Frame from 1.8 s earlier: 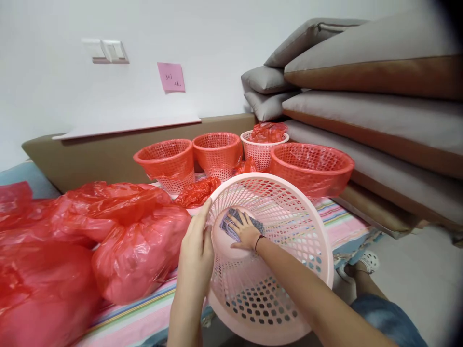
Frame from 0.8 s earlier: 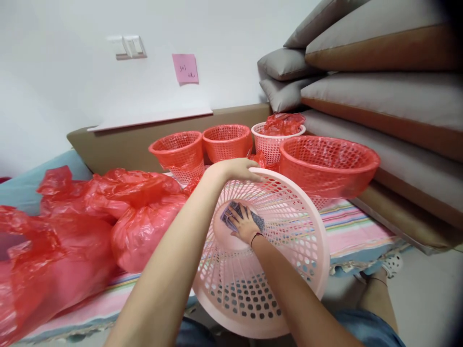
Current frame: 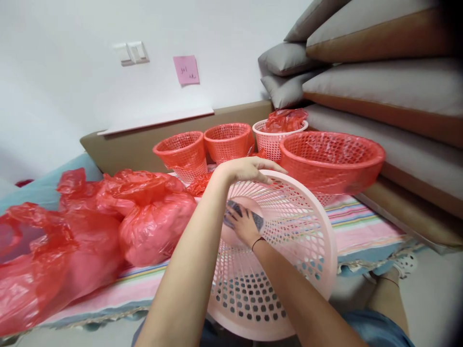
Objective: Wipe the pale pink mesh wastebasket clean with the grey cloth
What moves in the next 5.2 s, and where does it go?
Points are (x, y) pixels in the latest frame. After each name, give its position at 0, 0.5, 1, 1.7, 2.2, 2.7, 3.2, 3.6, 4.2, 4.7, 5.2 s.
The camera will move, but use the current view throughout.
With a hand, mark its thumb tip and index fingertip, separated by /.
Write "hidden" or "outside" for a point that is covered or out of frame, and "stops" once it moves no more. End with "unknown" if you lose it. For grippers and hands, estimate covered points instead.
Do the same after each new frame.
pale pink mesh wastebasket: (268, 254) (264, 249) (257, 251) (258, 246) (264, 254) (265, 256) (268, 250) (259, 243) (261, 244) (264, 244) (259, 246)
grey speckled cloth: (242, 216) (239, 222) (236, 223) (236, 224) (241, 224) (244, 215) (244, 219) (233, 223) (237, 223) (241, 224) (232, 219)
left hand: (272, 185)/(289, 178) (269, 181)/(281, 177) (255, 181)/(265, 170) (257, 183)/(265, 172) (272, 179)/(272, 177) (277, 178)/(275, 180) (278, 174)/(273, 176) (264, 170)/(262, 170) (263, 169)/(260, 172) (268, 171)/(267, 174) (263, 173)/(263, 173)
right hand: (232, 223)/(225, 214) (229, 232)/(218, 228) (225, 238)/(218, 229) (226, 240)/(218, 230) (225, 236)/(219, 226) (233, 219)/(230, 206) (229, 229)/(221, 221) (224, 235)/(220, 226) unknown

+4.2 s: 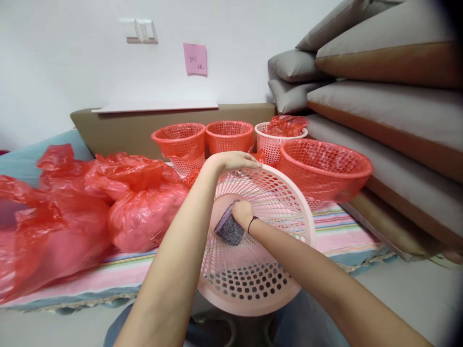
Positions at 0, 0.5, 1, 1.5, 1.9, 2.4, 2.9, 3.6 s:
grey speckled cloth: (230, 219) (234, 219) (225, 214) (225, 216) (227, 209) (230, 208) (228, 212) (231, 209)
left hand: (266, 167)/(261, 170) (269, 170)/(267, 173) (266, 170)/(264, 172) (268, 170)/(264, 170) (272, 172)/(270, 173) (267, 168)/(265, 172) (266, 169)/(264, 173) (256, 170)/(254, 173)

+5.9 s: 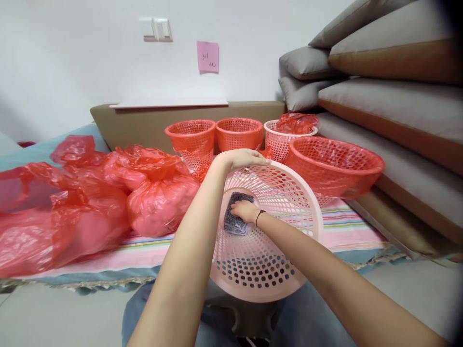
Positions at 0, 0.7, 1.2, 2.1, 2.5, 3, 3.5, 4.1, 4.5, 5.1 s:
right hand: (229, 217)/(227, 210) (236, 212)/(240, 208) (231, 211)/(228, 207) (231, 214)/(232, 208) (240, 214)/(230, 213) (240, 221)/(230, 204) (232, 213)/(229, 203) (225, 217)/(223, 215) (231, 224)/(223, 212) (238, 214)/(226, 205)

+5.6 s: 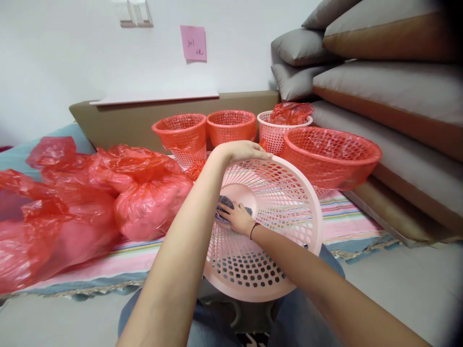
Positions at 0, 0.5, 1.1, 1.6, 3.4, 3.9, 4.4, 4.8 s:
grey speckled cloth: (230, 210) (230, 211) (230, 211) (231, 211) hidden hidden (231, 205) (235, 194)

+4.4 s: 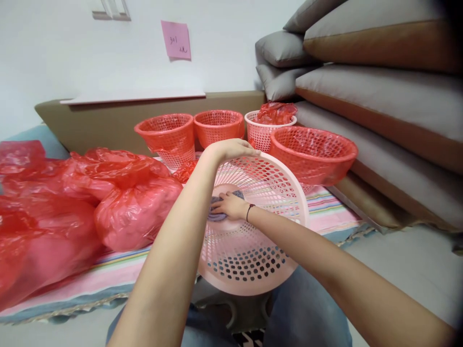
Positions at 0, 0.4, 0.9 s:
grey speckled cloth: (223, 206) (226, 195) (221, 200)
left hand: (261, 156)/(258, 158) (259, 155)/(256, 159) (250, 152)/(246, 157)
right hand: (222, 215)/(216, 218) (225, 200)/(216, 196) (219, 206)/(210, 201)

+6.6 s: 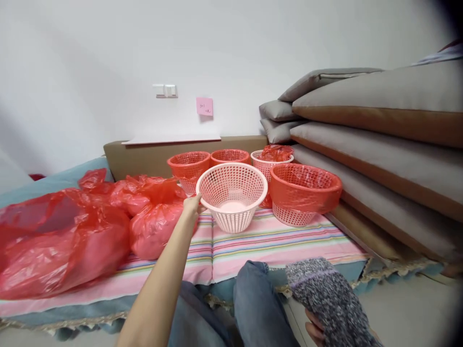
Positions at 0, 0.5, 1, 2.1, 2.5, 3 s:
grey speckled cloth: hidden hidden (277, 301) (261, 311) (247, 305) (240, 308)
left hand: (201, 191)/(202, 193) (208, 208)/(207, 210) (272, 279)/(264, 272) (259, 315)/(257, 304) (251, 308)/(248, 303) (244, 313)/(242, 301)

